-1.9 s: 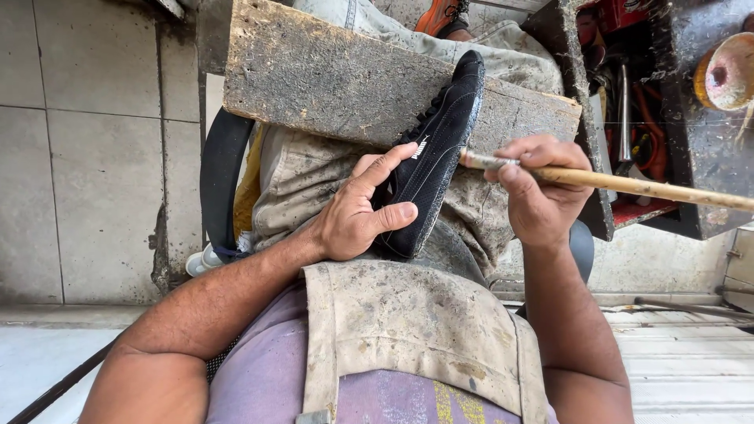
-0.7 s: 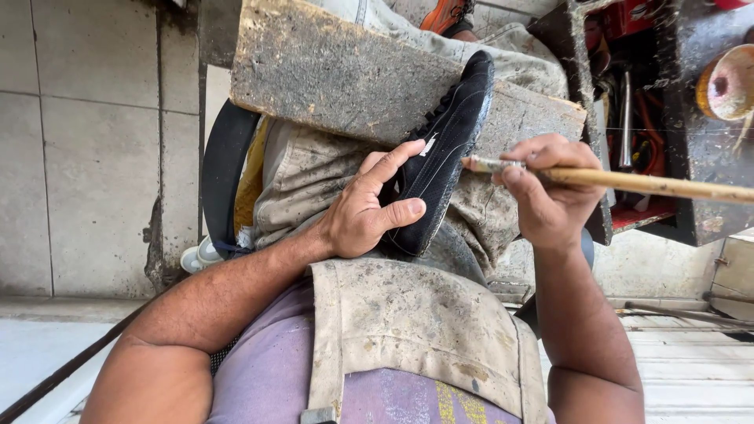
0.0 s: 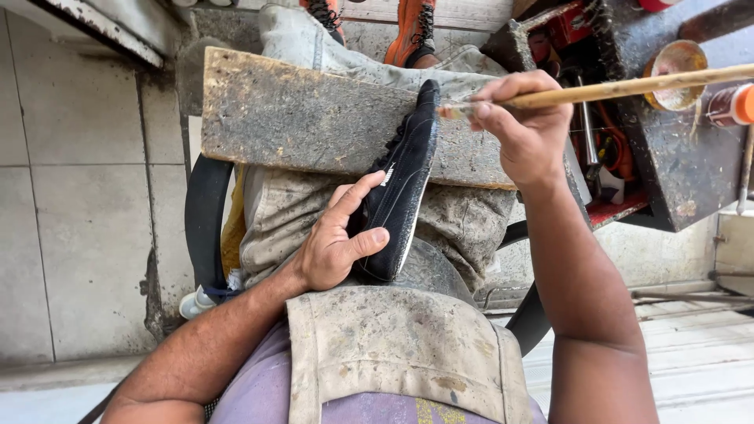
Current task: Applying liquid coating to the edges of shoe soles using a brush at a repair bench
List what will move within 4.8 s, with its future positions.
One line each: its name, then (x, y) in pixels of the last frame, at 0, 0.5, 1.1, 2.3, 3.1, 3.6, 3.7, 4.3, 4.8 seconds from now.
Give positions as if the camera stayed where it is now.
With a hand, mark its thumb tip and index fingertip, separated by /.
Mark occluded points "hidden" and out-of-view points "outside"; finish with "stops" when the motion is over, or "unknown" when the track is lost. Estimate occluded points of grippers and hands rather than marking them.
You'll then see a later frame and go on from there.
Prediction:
black sneaker with white underside: (403, 183) (405, 178) (405, 178) (376, 168) (341, 127) (427, 132) (447, 139) (453, 166) (462, 165)
long wooden-handled brush: (595, 92) (574, 183) (563, 195) outside outside (703, 146) (685, 175) (695, 159) (709, 235)
left hand: (383, 234)/(381, 176) (383, 233)/(379, 175) (386, 236)/(381, 174) (323, 192)/(346, 155) (324, 186)/(276, 111) (423, 178)/(410, 95) (438, 181)/(443, 108) (438, 187)/(461, 130) (456, 194)/(474, 124)
right hand: (477, 106)/(496, 98) (465, 185)/(479, 188) (458, 212)/(467, 214) (666, 69)/(677, 77) (724, 61)/(726, 74) (668, 140)/(708, 133) (587, 181)/(622, 158) (567, 162)/(612, 142) (568, 224)/(618, 212)

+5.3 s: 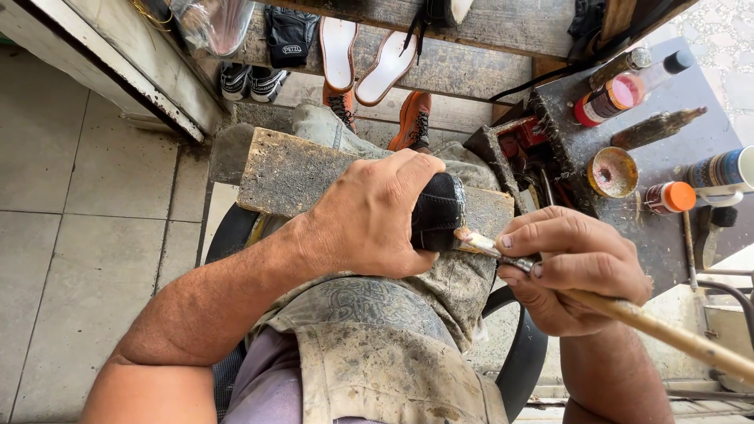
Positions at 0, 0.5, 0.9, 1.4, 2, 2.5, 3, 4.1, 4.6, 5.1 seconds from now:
black sneaker with white underside: (438, 210) (428, 204) (451, 193) (459, 175) (450, 181) (431, 213) (434, 207) (417, 192) (411, 185) (447, 178)
long wooden-handled brush: (607, 305) (608, 309) (620, 239) (625, 201) (587, 292) (579, 267) (593, 199) outside outside (637, 198)
left hand: (442, 237)/(438, 183) (443, 243)/(436, 173) (453, 230)/(451, 178) (427, 227)/(447, 215) (431, 221)/(441, 196) (428, 237)/(438, 189) (433, 234)/(434, 189) (403, 232)/(390, 162) (401, 223)/(384, 153) (437, 219)/(441, 156)
right hand: (504, 269)/(538, 273) (493, 278)/(522, 281) (518, 240)/(556, 224) (531, 196)/(564, 182) (502, 281)/(507, 288) (493, 268)/(509, 264) (499, 190)/(536, 182) (635, 176)/(648, 176) (630, 162)/(643, 171) (609, 195)/(626, 189)

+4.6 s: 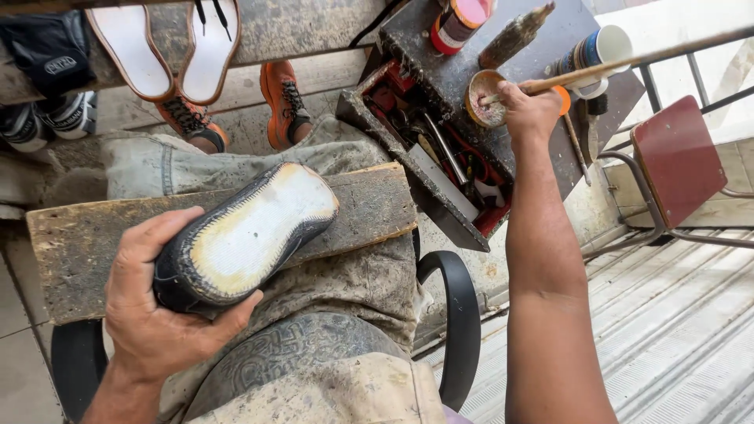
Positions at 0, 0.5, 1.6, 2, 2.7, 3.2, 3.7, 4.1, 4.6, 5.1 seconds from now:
black sneaker with white underside: (244, 238) (270, 231) (271, 269) (275, 266) (287, 308) (269, 299) (273, 288) (269, 273) (279, 240) (276, 251)
long wooden-handled brush: (615, 65) (499, 169) (469, 265) (493, 290) (502, 339) (493, 342) (488, 305) (497, 263) (502, 199) (476, 234)
left hand: (253, 289)/(180, 219) (290, 274)/(238, 217) (285, 297)/(253, 239) (293, 317)/(264, 223) (269, 306)/(255, 207) (245, 295)/(230, 200) (285, 318)/(249, 220) (290, 293)/(252, 237) (294, 298)/(280, 298) (289, 299)/(277, 281)
right hand: (502, 81)/(516, 87) (472, 171)/(486, 162) (368, 290)/(404, 262) (381, 301)/(419, 278) (362, 320)/(400, 315) (354, 342)/(378, 335) (354, 309)/(403, 286) (366, 273)/(419, 252) (362, 224)/(406, 201) (376, 269)/(406, 237)

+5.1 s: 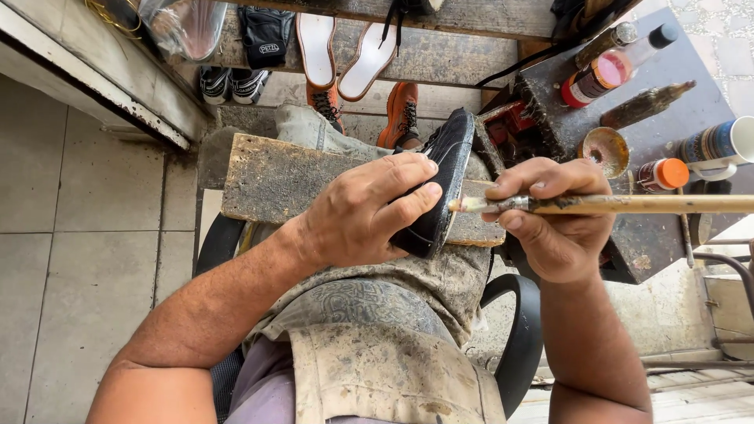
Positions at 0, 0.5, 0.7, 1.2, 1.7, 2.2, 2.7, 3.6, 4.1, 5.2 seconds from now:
black sneaker with white underside: (445, 177) (438, 201) (437, 202) (426, 201) (418, 184) (414, 196) (379, 173) (376, 178) (418, 193) (398, 215)
long wooden-handled brush: (603, 205) (594, 236) (603, 185) (593, 257) (564, 259) (557, 209) outside (731, 182) (619, 181) (587, 257)
left hand: (432, 221)/(445, 193) (426, 224)/(441, 180) (425, 223)/(444, 183) (440, 225)/(435, 176) (420, 223)/(387, 175) (408, 243)/(378, 195) (354, 205)/(326, 127) (359, 169)/(349, 109) (416, 221)/(409, 127) (419, 165)/(413, 115)
right hand: (506, 218)/(539, 198) (513, 247)/(531, 240) (516, 204)/(546, 180) (496, 254)/(505, 257) (443, 235)/(479, 231) (445, 194)/(466, 198) (637, 157)/(648, 155) (659, 146)/(669, 152) (536, 178)/(558, 167) (482, 221)/(509, 221)

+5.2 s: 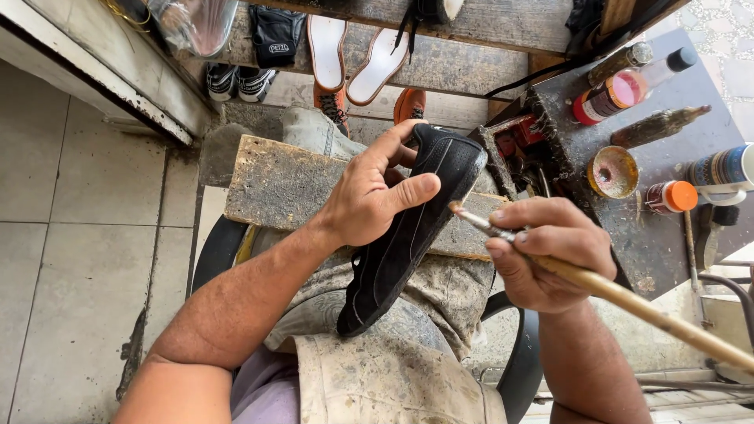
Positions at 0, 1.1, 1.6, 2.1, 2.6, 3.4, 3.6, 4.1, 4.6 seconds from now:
black sneaker with white underside: (408, 230) (391, 233) (391, 234) (386, 233) (391, 228) (395, 216) (393, 221) (387, 224) (392, 234)
long wooden-handled brush: (603, 286) (600, 261) (597, 231) (574, 290) (563, 221) (538, 267) (544, 256) (536, 257) (568, 229)
left hand: (433, 181)/(427, 127) (432, 177)/(409, 126) (431, 178)/(408, 126) (424, 171)/(402, 129) (422, 169)/(401, 126) (417, 161)/(404, 126) (419, 163)/(410, 134) (414, 164)/(406, 141) (420, 171)/(410, 140)
right hand: (495, 242)/(523, 244) (493, 219)/(512, 227) (506, 215)/(530, 212) (467, 227)/(475, 238) (478, 206)/(510, 203) (439, 255)/(466, 248) (461, 231)/(488, 232) (430, 249)/(457, 241) (468, 198)/(494, 203)

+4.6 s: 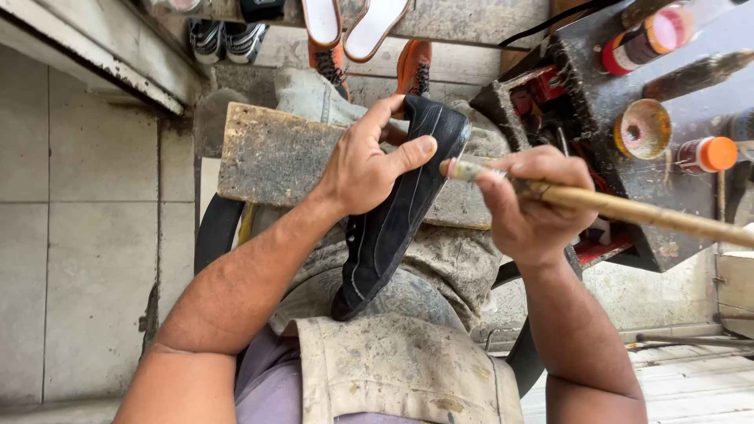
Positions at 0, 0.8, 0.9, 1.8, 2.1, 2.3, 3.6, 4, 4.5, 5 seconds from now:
black sneaker with white underside: (398, 210) (383, 195) (387, 198) (449, 176) (438, 184) (426, 190) (403, 143) (389, 166) (397, 177) (410, 189)
long wooden-handled brush: (601, 204) (595, 259) (631, 187) (692, 221) (667, 281) (621, 332) outside outside outside outside
left hand: (428, 139)/(416, 102) (384, 110)/(404, 94) (388, 116)/(411, 100) (419, 209)/(439, 104) (437, 189)/(459, 97) (439, 170)/(454, 92) (352, 167)/(347, 99) (341, 202)/(331, 131) (352, 218)/(345, 148) (369, 237)/(364, 164)
right hand: (484, 169)/(514, 174) (431, 252)/(445, 259) (511, 167)/(517, 187) (585, 199)/(628, 196) (552, 240)/(582, 242) (490, 255)/(480, 264) (654, 134)/(665, 130) (671, 111)/(674, 128) (666, 117)/(674, 128) (721, 151)/(728, 147)

